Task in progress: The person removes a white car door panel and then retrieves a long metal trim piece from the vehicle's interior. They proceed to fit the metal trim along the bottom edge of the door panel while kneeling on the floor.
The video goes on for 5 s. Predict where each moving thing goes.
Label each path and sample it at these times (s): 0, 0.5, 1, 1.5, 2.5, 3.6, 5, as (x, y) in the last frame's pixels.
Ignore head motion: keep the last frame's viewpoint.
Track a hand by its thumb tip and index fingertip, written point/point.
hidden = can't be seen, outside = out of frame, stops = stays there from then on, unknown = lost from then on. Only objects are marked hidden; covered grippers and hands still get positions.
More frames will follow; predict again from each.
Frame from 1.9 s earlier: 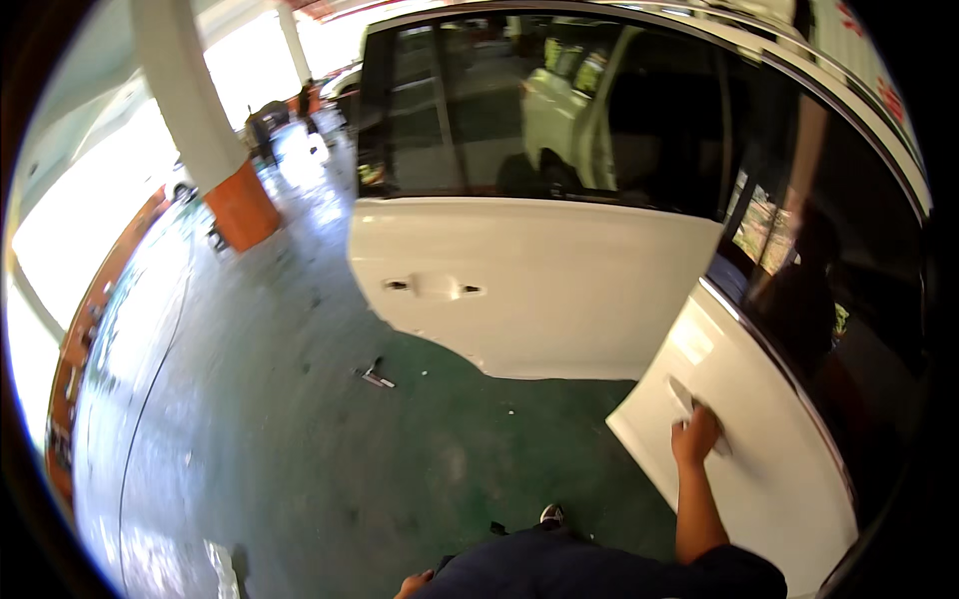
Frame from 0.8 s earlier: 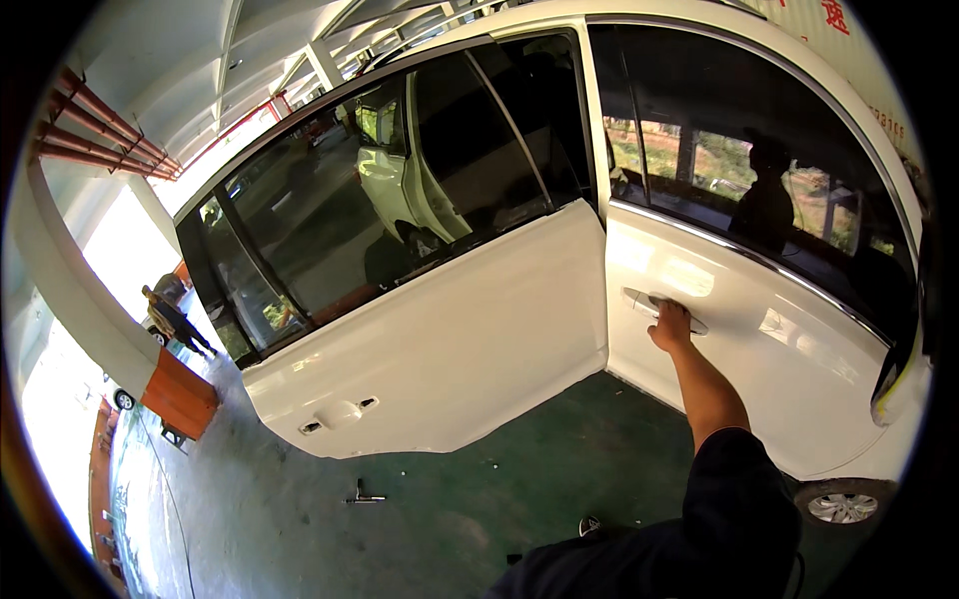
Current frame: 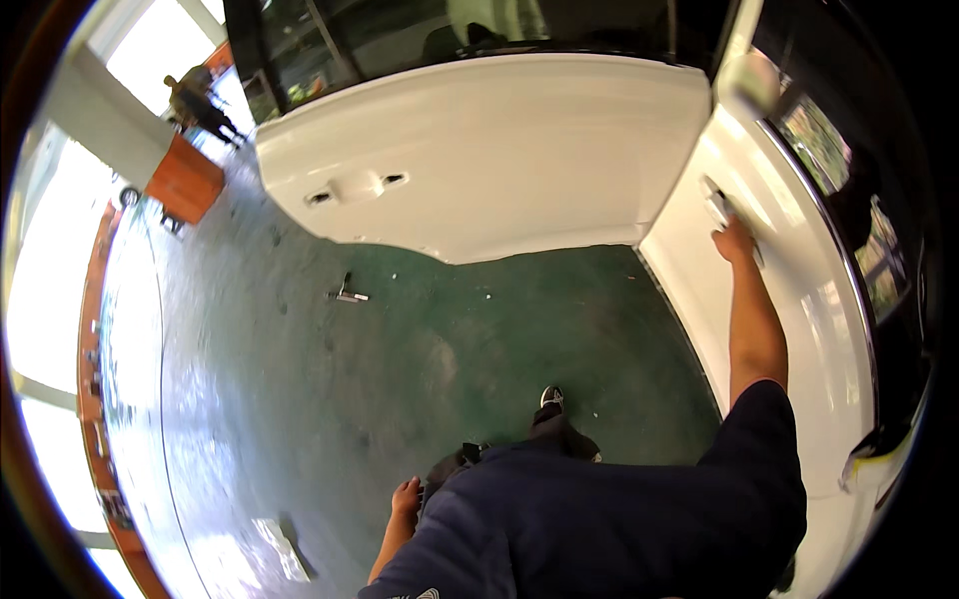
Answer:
white front car door with handle: (794, 285) (770, 311) (696, 423) (609, 540) (630, 541) (568, 441) (591, 531)
left hand: (418, 477)/(421, 482) (430, 499)/(430, 498) (397, 509)/(402, 509) (395, 497)/(400, 497) (360, 560)/(361, 553) (501, 487)/(500, 476) (488, 519)/(485, 502)
right hand: (714, 232)/(727, 218) (675, 296)/(687, 279) (614, 456)/(632, 435) (568, 573)/(584, 553) (564, 556)/(566, 546) (568, 572)/(583, 568) (504, 493)/(509, 486)

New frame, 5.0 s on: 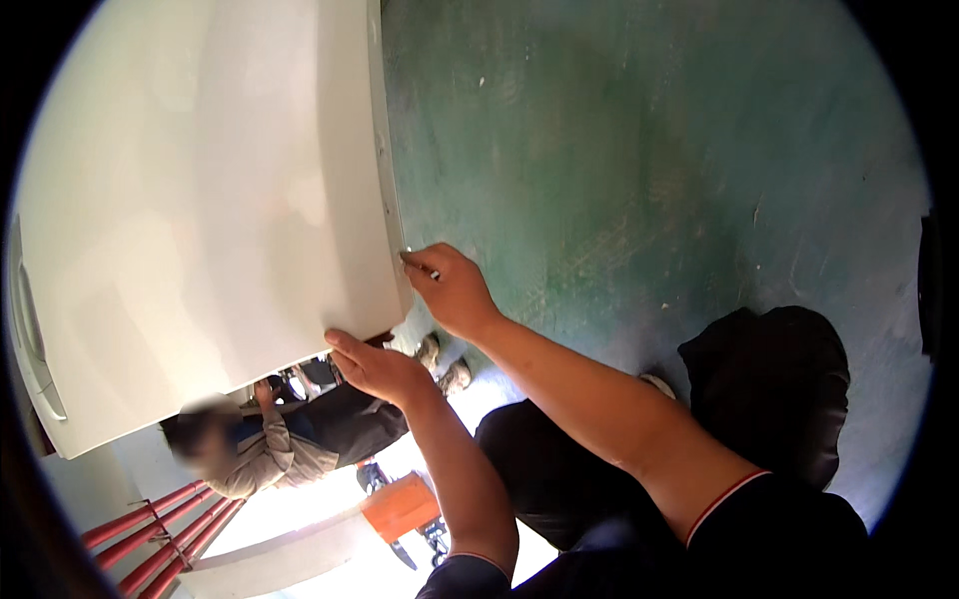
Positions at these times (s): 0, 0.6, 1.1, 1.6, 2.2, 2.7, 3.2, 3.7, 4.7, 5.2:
white front car door with handle: (180, 150) (166, 150) (150, 132) (149, 118) (147, 157) (159, 155) (169, 172) (180, 181) (170, 173) (166, 168)
right hand: (411, 272)/(408, 258) (403, 267)/(407, 265) (397, 268)/(402, 273) (397, 267)/(407, 275) (403, 267)/(405, 263) (405, 273)/(408, 266) (404, 277)/(404, 275) (404, 283)/(405, 275) (398, 275)/(406, 285) (398, 272)/(401, 279)

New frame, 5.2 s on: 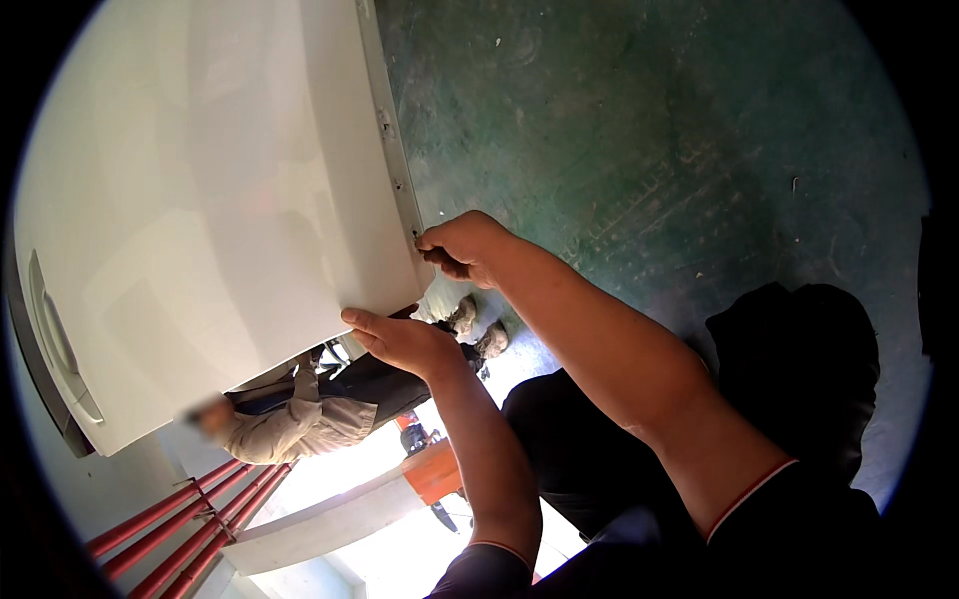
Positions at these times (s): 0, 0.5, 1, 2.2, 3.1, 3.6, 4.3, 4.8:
white front car door with handle: (172, 165) (170, 166) (172, 178) (175, 172) (170, 172) (163, 163) (152, 154) (151, 143)
right hand: (416, 240)/(420, 247) (413, 240)/(422, 250) (417, 237)/(423, 252) (415, 238)/(419, 256) (416, 207)/(407, 178) (414, 192)/(414, 182) (413, 200)/(424, 196) (409, 194)/(425, 189)

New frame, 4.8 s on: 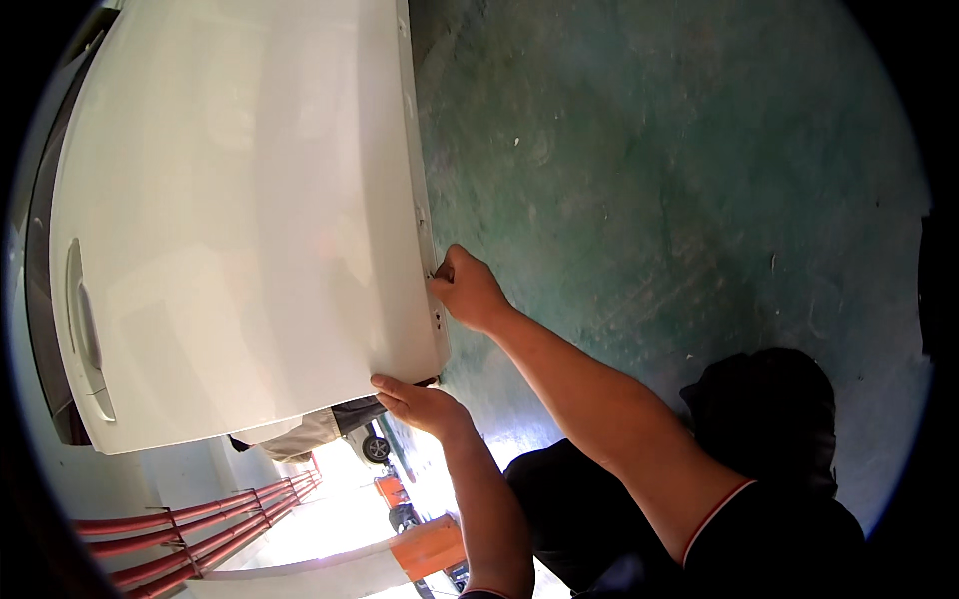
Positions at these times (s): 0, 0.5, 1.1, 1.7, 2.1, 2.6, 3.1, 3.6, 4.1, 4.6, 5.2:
white front car door with handle: (210, 187) (208, 201) (214, 203) (212, 211) (212, 218) (214, 215) (210, 210) (203, 195) (189, 200) (215, 178) (290, 138)
left hand: (371, 380)/(383, 369) (372, 380)/(389, 366) (372, 380)/(386, 368) (372, 380)/(385, 367) (373, 381)/(382, 371) (374, 378)/(385, 368) (371, 381)/(387, 367) (375, 377)/(392, 364) (388, 368)/(414, 363) (402, 365)/(419, 355) (450, 387)/(442, 388)
right hand: (434, 281)/(448, 278) (451, 292)/(455, 282) (440, 281)/(441, 280) (431, 224)/(432, 213) (428, 226)/(435, 222) (427, 209)/(428, 201) (422, 211)/(428, 202) (470, 256)/(482, 259) (636, 298)/(639, 292) (625, 212)/(637, 205) (502, 58)/(514, 54)

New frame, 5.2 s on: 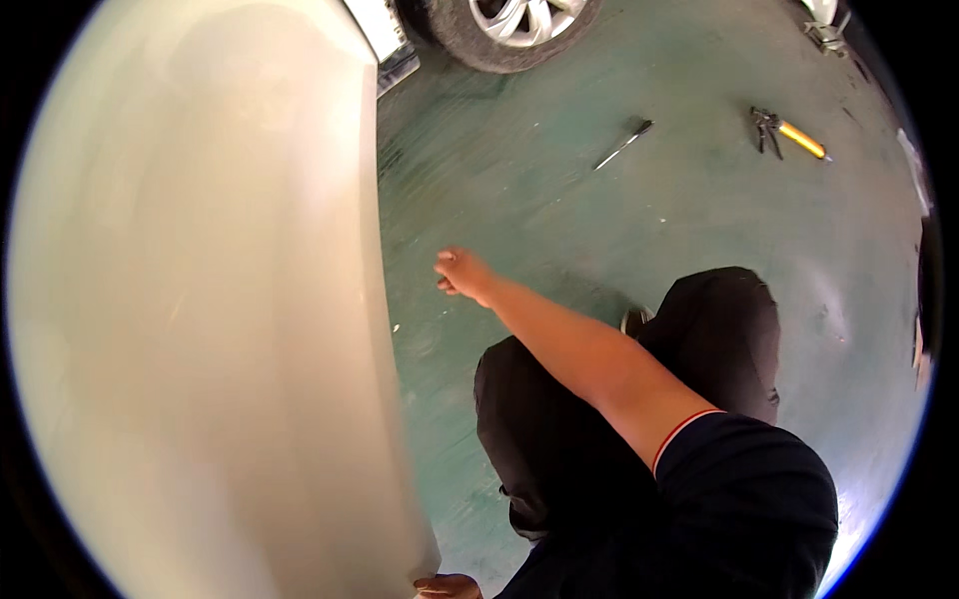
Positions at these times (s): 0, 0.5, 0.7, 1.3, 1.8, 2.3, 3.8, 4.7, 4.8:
white front car door with handle: (180, 285) (165, 225) (152, 210) (133, 176) (126, 170) (121, 174) (220, 293) (270, 80) (270, 80)
left hand: (425, 569)/(406, 572) (387, 598)/(396, 589) outside outside outside outside (442, 503)/(440, 536) (506, 541)/(512, 543) (523, 551)/(529, 550)
right hand: (436, 265)/(437, 258) (371, 175)/(366, 170) (365, 169)/(361, 158) (361, 175)/(353, 165) (358, 171)/(350, 165) (358, 171)/(352, 163) (356, 252)/(348, 269) (517, 393)/(518, 387) (558, 485)/(564, 473)

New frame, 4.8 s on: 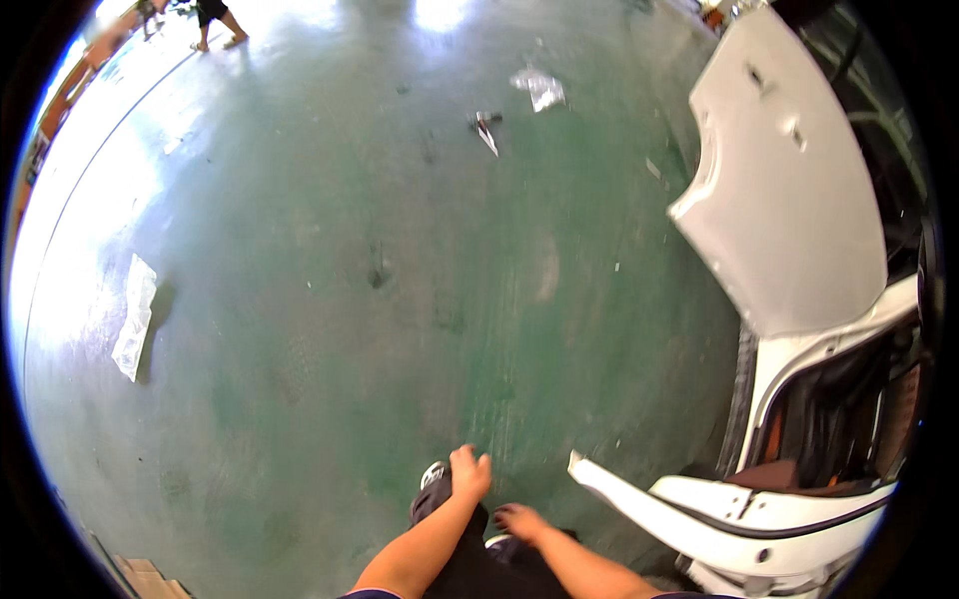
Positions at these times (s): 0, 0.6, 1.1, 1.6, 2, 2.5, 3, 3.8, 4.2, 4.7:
left hand: (489, 459)/(476, 448) (250, 435)/(253, 438) (332, 230)/(329, 235) (406, 104)/(399, 106) (453, 36)/(448, 36) (565, 49)/(557, 50) (664, 83)/(662, 85) (814, 235)/(812, 232) (817, 266)/(819, 256) (816, 263)/(818, 253)
right hand: (505, 512)/(501, 511) (608, 421)/(604, 425) (566, 193)/(560, 202) (606, 255)/(607, 265) (591, 175)/(587, 185) (616, 162)/(612, 170) (685, 158)/(680, 164) (749, 249)/(748, 250) (771, 326)/(771, 339) (777, 331)/(776, 352)

